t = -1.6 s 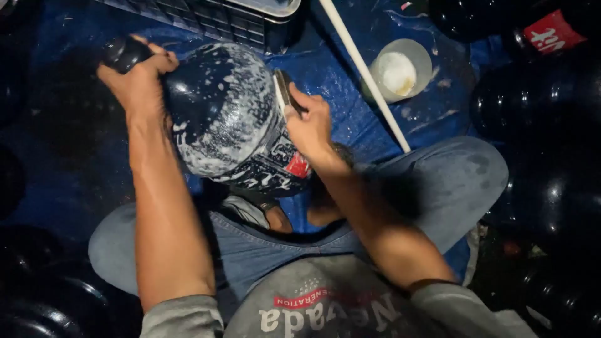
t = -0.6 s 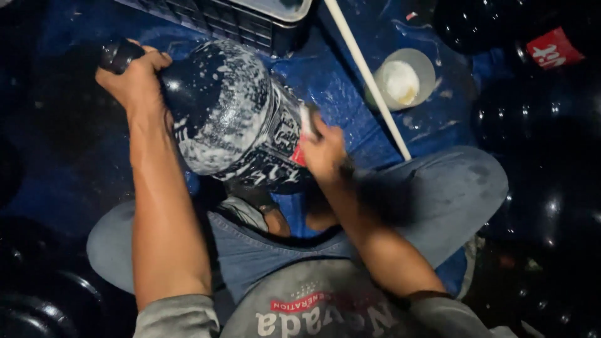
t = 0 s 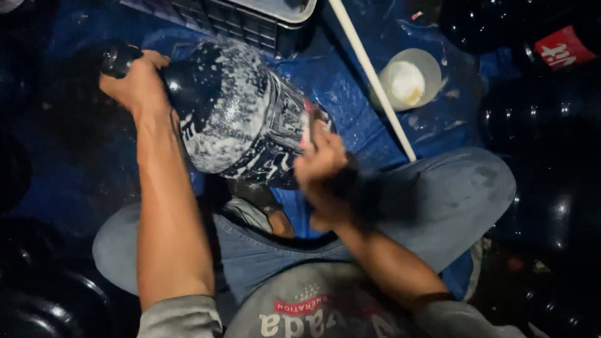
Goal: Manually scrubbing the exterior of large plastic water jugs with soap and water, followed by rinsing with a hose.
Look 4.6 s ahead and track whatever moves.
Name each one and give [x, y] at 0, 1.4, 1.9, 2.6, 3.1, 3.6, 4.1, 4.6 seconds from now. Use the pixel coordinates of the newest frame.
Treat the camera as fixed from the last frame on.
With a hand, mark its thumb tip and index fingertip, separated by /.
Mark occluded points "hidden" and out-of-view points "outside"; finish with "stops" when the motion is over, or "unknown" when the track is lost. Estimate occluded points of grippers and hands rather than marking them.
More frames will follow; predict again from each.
large soapy blue water jug: [237, 113] [234, 118] [235, 110] [235, 106] [237, 108] [242, 115] [230, 99] [238, 97]
small hand scrub brush: [309, 127] [287, 88] [305, 95] [281, 118] [286, 95] [301, 93] [292, 114] [294, 85]
left hand: [155, 60]/[139, 51] [169, 67]/[152, 56] [156, 52]/[142, 42] [154, 57]/[142, 53] [161, 60]/[142, 48] [188, 91]/[173, 50] [156, 65]/[129, 48] [172, 72]/[151, 47]
right hand: [309, 150]/[317, 124] [285, 90]/[292, 87] [305, 102]/[307, 95] [279, 144]/[284, 113] [292, 115]/[295, 92] [306, 120]/[311, 89] [283, 137]/[296, 115] [290, 106]/[300, 83]

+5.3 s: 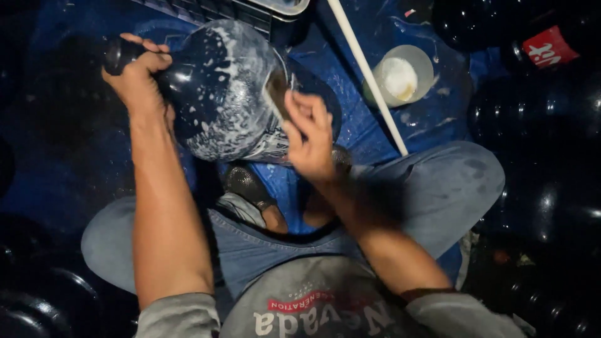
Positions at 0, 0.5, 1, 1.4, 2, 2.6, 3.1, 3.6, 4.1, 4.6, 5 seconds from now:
large soapy blue water jug: [238, 94] [236, 105] [236, 104] [232, 104] [240, 113] [234, 110] [236, 118] [237, 108] [239, 110] [247, 109] [247, 107]
small hand scrub brush: [278, 96] [312, 99] [277, 110] [272, 139] [291, 138] [290, 107] [295, 110] [301, 99] [297, 115] [293, 126] [282, 133]
left hand: [160, 62]/[140, 44] [174, 76]/[157, 48] [179, 49]/[130, 31] [164, 54]/[133, 42] [180, 65]/[150, 53] [174, 62]/[150, 51] [182, 70]/[161, 53] [184, 81]/[165, 50] [189, 82]/[171, 48] [185, 56]/[154, 46] [170, 57]/[148, 50]
right hand: [285, 126]/[284, 97] [320, 122]/[318, 94] [287, 138]/[281, 110] [281, 153]/[271, 137] [282, 157]/[298, 128] [286, 129]/[296, 106] [304, 129]/[299, 105] [311, 125]/[306, 96] [302, 139]/[301, 114] [283, 144]/[292, 126] [269, 157]/[284, 134]

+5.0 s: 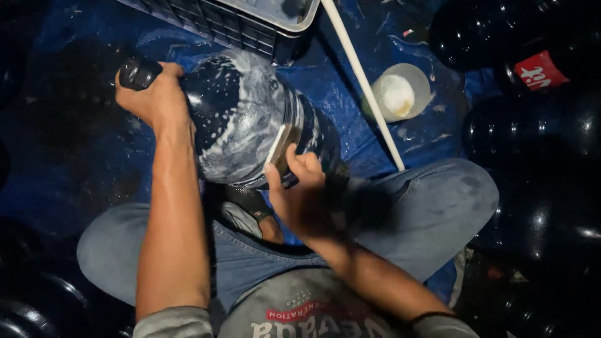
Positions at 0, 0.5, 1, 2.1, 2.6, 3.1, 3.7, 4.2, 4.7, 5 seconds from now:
large soapy blue water jug: [248, 120] [248, 117] [248, 115] [242, 115] [248, 114] [243, 113] [244, 115] [242, 120] [236, 118] [236, 122]
small hand scrub brush: [283, 147] [281, 150] [275, 152] [294, 115] [257, 155] [403, 70] [389, 88] [283, 130] [286, 97] [288, 104]
left hand: [174, 69]/[153, 62] [172, 66]/[153, 63] [162, 68]/[135, 65] [158, 66]/[135, 62] [162, 66]/[136, 57] [160, 68]/[123, 56] [167, 59]/[142, 63] [158, 74]/[130, 74] [160, 68]/[142, 65] [167, 69]/[153, 70]
right hand: [270, 171]/[285, 148] [269, 171]/[280, 157] [261, 170]/[273, 154] [296, 140]/[298, 113] [266, 155]/[272, 144] [408, 84]/[421, 75] [393, 106]/[401, 98] [275, 146]/[293, 120] [291, 114]/[290, 89] [295, 125]/[291, 96]

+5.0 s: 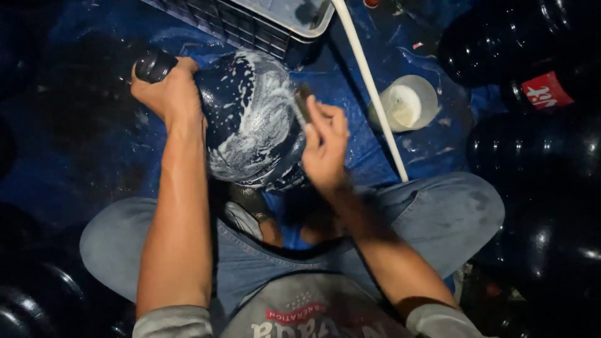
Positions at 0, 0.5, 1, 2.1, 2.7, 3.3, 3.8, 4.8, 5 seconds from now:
large soapy blue water jug: [250, 120] [254, 114] [252, 114] [262, 109] [257, 111] [257, 114] [254, 124] [255, 124] [260, 123]
small hand scrub brush: [303, 106] [278, 158] [305, 119] [313, 82] [324, 114] [310, 114] [316, 110] [313, 127] [318, 107]
left hand: [186, 64]/[173, 64] [176, 60]/[158, 53] [178, 60]/[149, 53] [207, 73]/[189, 51] [201, 75]/[186, 51] [210, 58]/[167, 33] [201, 65]/[180, 47] [203, 64]/[180, 47] [202, 61]/[185, 53]
right hand: [308, 127]/[308, 99] [294, 175]/[276, 158] [309, 139]/[309, 120] [315, 92]/[320, 77] [324, 135]/[327, 113] [315, 140]/[315, 112] [323, 133]/[317, 108] [300, 145]/[312, 120] [325, 123]/[327, 107]

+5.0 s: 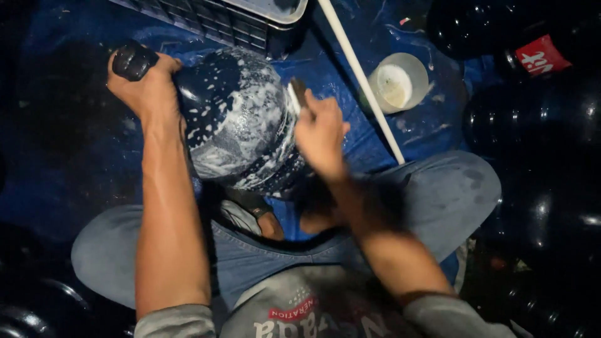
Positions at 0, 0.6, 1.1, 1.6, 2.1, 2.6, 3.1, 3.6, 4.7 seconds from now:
large soapy blue water jug: [239, 120] [236, 113] [233, 119] [233, 115] [234, 110] [233, 110] [234, 106] [238, 110] [257, 99]
small hand scrub brush: [298, 98] [300, 89] [298, 111] [293, 108] [290, 118] [302, 108] [271, 139] [315, 104] [330, 86]
left hand: [171, 63]/[152, 55] [159, 62]/[122, 47] [150, 66]/[131, 59] [148, 59]/[123, 50] [138, 69]/[116, 59] [135, 72]/[115, 68] [133, 68]/[116, 65] [146, 65]/[130, 61] [196, 71]/[183, 48]
right hand: [306, 114]/[306, 97] [306, 104]/[307, 86] [313, 129]/[303, 106] [305, 136]/[298, 108] [308, 135]/[295, 114] [311, 132]/[305, 110] [292, 151]/[272, 136] [325, 126]/[318, 99] [334, 96]/[334, 82]

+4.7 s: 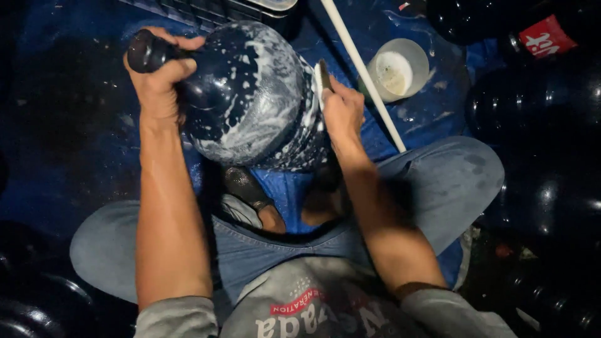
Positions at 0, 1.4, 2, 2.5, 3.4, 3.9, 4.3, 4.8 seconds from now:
large soapy blue water jug: [249, 97] [232, 97] [237, 102] stops
small hand scrub brush: [323, 82] [311, 94] [301, 119] [304, 89] [289, 113] [284, 124] [293, 114] [296, 116]
left hand: [186, 69]/[172, 46] [147, 57]/[131, 48] [144, 65]/[135, 57] [156, 67]/[146, 52] [165, 71]/[155, 49] [160, 67]/[151, 56] [142, 63]/[124, 63] [133, 63]/[128, 58]
right hand: [327, 92]/[327, 78] [318, 115]/[316, 88] [314, 143]/[306, 119] [316, 116]/[310, 87] [277, 136]/[292, 103] [274, 149]/[288, 118] [291, 138]/[296, 107] [287, 136]/[297, 106]

